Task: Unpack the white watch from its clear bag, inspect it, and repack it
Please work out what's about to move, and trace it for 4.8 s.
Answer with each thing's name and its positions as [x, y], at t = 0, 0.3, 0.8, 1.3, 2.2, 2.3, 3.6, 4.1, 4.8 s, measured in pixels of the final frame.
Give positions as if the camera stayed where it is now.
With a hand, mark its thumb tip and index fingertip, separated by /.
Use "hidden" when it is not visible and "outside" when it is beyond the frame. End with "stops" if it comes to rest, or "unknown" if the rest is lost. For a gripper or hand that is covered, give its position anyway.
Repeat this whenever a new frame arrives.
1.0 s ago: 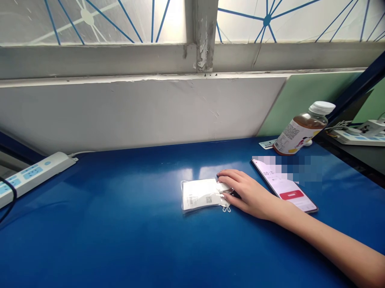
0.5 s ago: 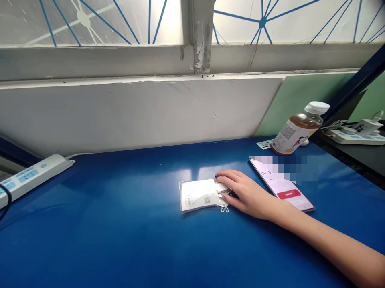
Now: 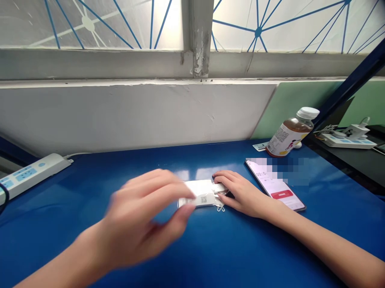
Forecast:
white wristwatch: [219, 188] [221, 190] [224, 187] [227, 168] [203, 154] [203, 156] [202, 159] [203, 162] [217, 149]
right hand: [217, 195]/[213, 186] [218, 197]/[217, 188] [224, 191]/[221, 185] [233, 175]/[226, 165] [189, 162]/[196, 170] [190, 155]/[190, 166] [200, 142]/[196, 152] [199, 143]/[187, 153] [216, 130]/[203, 138]

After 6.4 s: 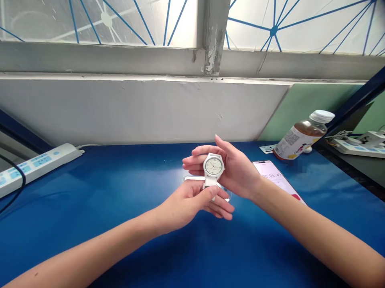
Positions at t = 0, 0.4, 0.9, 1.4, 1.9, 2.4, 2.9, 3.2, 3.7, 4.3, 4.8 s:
white wristwatch: [213, 167] [211, 167] [194, 162] [208, 186] [224, 176] [226, 180] [224, 184] [220, 185] [220, 185] hidden hidden
left hand: [224, 184]/[229, 199] [221, 180]/[224, 195] [192, 167]/[196, 164] [203, 186]/[207, 175] [207, 204]/[209, 174] [206, 197]/[208, 177] [207, 199]/[208, 179] [207, 199]/[208, 179] [207, 199]/[207, 179] [207, 198]/[209, 179] [205, 203]/[209, 178]
right hand: [214, 135]/[196, 153] [213, 133]/[192, 152] [203, 157]/[191, 157] [219, 198]/[206, 183] [237, 183]/[226, 176] [235, 186]/[225, 179] [228, 191]/[220, 184] [228, 190]/[220, 188] [230, 187]/[226, 187] [220, 205]/[213, 190] [230, 184]/[225, 178]

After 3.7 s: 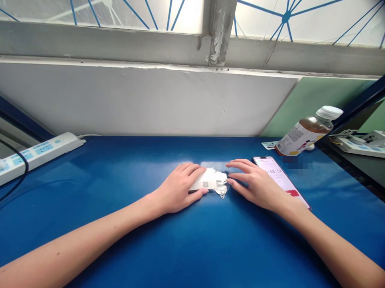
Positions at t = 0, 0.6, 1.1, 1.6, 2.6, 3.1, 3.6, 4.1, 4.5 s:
clear plastic bag with white label: [206, 180] [207, 180] [207, 181] [206, 181] [206, 182] [206, 181] [209, 187] [219, 173] [219, 184]
left hand: [207, 191]/[207, 172] [207, 190]/[209, 172] [205, 195]/[209, 171] [204, 194]/[209, 171] [205, 195]/[209, 171] [207, 194]/[205, 169] [209, 200]/[212, 174] [205, 195]/[205, 162] [206, 202]/[207, 158]
right hand: [230, 180]/[226, 180] [220, 197]/[213, 182] [230, 177]/[225, 171] [223, 190]/[214, 178] [223, 195]/[211, 178] [224, 185]/[212, 177] [225, 184]/[218, 181] [238, 166]/[235, 167] [231, 166]/[226, 165]

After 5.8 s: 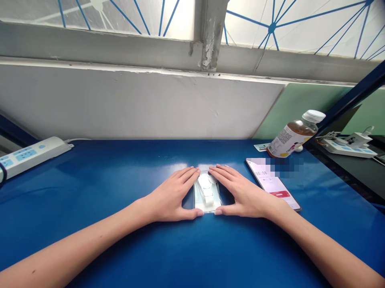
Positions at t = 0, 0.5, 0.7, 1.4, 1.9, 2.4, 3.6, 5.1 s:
right hand: [217, 216]/[208, 170] [217, 216]/[209, 171] [217, 216]/[209, 171] [215, 214]/[210, 172] [215, 213]/[210, 172] [214, 212]/[209, 172] [214, 212]/[209, 172] [218, 200]/[213, 169]

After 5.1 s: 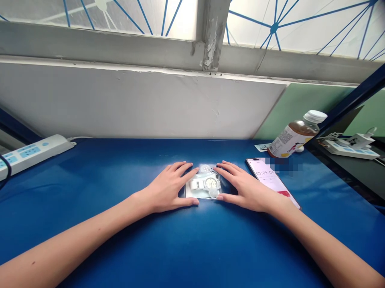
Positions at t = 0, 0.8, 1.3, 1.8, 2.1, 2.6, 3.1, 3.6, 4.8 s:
left hand: [199, 204]/[199, 171] [195, 201]/[197, 172] [196, 202]/[195, 170] [195, 203]/[195, 172] [194, 202]/[197, 172] [193, 193]/[198, 175] [191, 196]/[198, 164] [194, 199]/[197, 172] [194, 197]/[191, 172]
right hand: [218, 199]/[213, 168] [220, 202]/[214, 167] [221, 201]/[216, 167] [223, 202]/[216, 168] [224, 204]/[216, 168] [222, 188]/[212, 181] [222, 176]/[215, 168] [221, 201]/[213, 170] [220, 202]/[217, 169]

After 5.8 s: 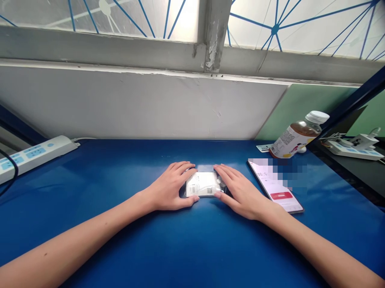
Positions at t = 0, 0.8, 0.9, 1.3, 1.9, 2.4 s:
right hand: [214, 194]/[212, 169] [219, 187]/[208, 175] [221, 187]/[209, 174] [222, 185]/[209, 172] [227, 180]/[216, 179] [222, 184]/[213, 176]

